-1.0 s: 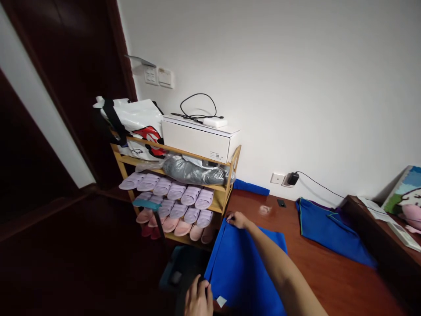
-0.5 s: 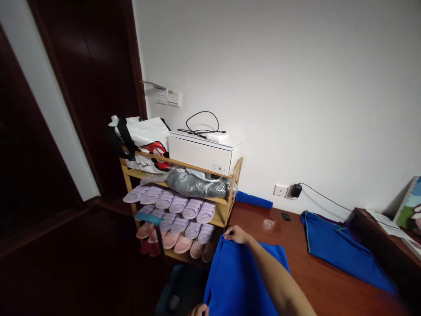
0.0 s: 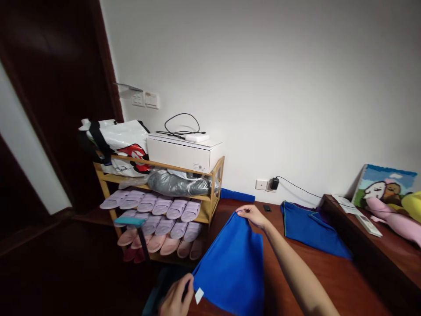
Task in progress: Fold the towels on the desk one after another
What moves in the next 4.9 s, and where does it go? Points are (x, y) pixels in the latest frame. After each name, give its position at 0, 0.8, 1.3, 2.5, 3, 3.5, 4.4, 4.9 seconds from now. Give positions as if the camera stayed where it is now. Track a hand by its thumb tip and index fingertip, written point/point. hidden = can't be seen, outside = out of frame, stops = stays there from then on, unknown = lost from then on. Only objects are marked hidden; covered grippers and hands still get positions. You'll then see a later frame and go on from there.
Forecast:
blue towel with white tag: (234, 265) (285, 272) (279, 267) (253, 270) (253, 269) (252, 270) (251, 270) (254, 270)
right hand: (237, 215)/(235, 213) (333, 232)/(325, 227) (331, 235)/(324, 231) (265, 243)/(264, 233) (267, 235)/(269, 227) (249, 234)/(249, 224) (253, 234)/(255, 223) (271, 234)/(274, 227)

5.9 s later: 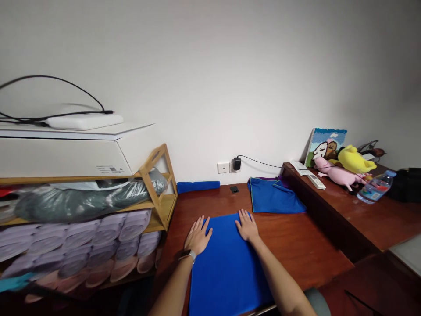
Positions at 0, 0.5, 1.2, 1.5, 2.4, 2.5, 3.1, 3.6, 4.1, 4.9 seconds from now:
blue towel with white tag: (226, 263) (221, 262) (221, 256) (222, 258) (223, 266) (224, 265) (225, 272) (228, 264) (224, 260) (226, 259)
left hand: (210, 228)/(208, 217) (210, 228)/(208, 217) (209, 228)/(207, 217) (209, 228)/(207, 217) (217, 247)/(216, 233) (218, 246)/(216, 233) (214, 247)/(217, 233) (222, 246)/(221, 234) (205, 267)/(202, 250) (211, 286)/(207, 264)
right hand: (235, 221)/(238, 211) (219, 231)/(220, 217) (216, 223)/(218, 212) (223, 222)/(224, 212) (225, 237)/(226, 225) (235, 235)/(237, 223) (216, 245)/(215, 233) (241, 240)/(242, 227) (241, 248)/(242, 234) (256, 266)/(257, 249)

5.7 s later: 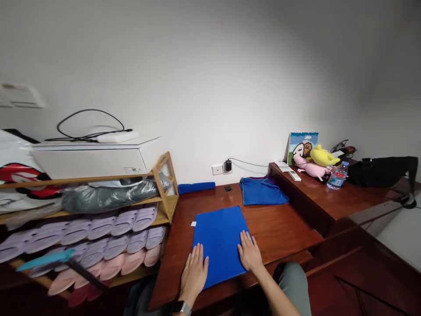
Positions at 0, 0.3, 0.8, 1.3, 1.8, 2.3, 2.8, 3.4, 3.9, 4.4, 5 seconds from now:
left hand: (206, 258)/(202, 245) (207, 255)/(204, 243) (204, 256)/(199, 244) (220, 249)/(219, 237) (209, 249)/(206, 237) (206, 247)/(203, 236) (215, 253)/(213, 240) (202, 259)/(196, 247) (213, 245)/(211, 234) (216, 238)/(216, 228) (209, 231)/(208, 221)
right hand: (238, 245)/(239, 233) (236, 241)/(239, 230) (237, 241)/(239, 230) (226, 242)/(227, 231) (234, 237)/(236, 226) (234, 235)/(236, 225) (225, 248)/(226, 235) (242, 239)/(245, 229) (227, 239)/(229, 228) (226, 231)/(226, 222) (226, 222)/(227, 214)

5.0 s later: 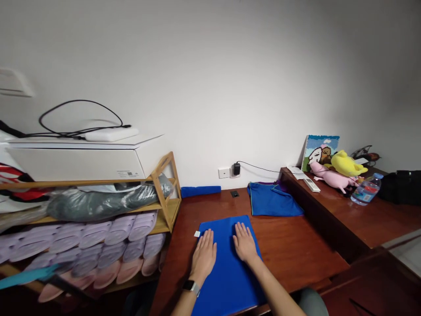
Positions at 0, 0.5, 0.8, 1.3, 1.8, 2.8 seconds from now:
blue towel with white tag: (226, 262) (226, 259) (224, 257) (224, 256) (220, 258) (244, 252)
left hand: (214, 244)/(213, 231) (207, 239)/(203, 229) (216, 230)/(216, 221) (205, 231)/(201, 222) (185, 245)/(179, 258) (228, 217)/(227, 220)
right hand: (234, 235)/(234, 224) (241, 226)/(243, 217) (223, 228)/(223, 219) (242, 224)/(242, 215) (279, 271)/(273, 271) (282, 235)/(279, 235)

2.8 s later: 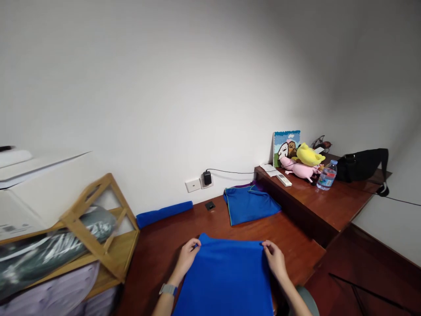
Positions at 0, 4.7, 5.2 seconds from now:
left hand: (203, 241)/(203, 244) outside/(165, 309) outside/(165, 308)

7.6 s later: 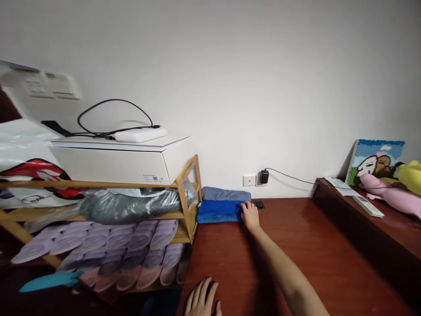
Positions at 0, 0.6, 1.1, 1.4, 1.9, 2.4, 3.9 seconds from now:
blue towel with white tag: (220, 208) (246, 217) (295, 294) outside outside outside (266, 284)
left hand: (212, 303)/(216, 283) (214, 300)/(218, 281) (249, 294)/(243, 263) (263, 289)/(268, 272) outside outside (210, 243)/(210, 237)
right hand: (244, 213)/(241, 207) (236, 163)/(232, 160) (336, 232)/(342, 229) (396, 243)/(387, 221) outside outside (341, 254)/(335, 244)

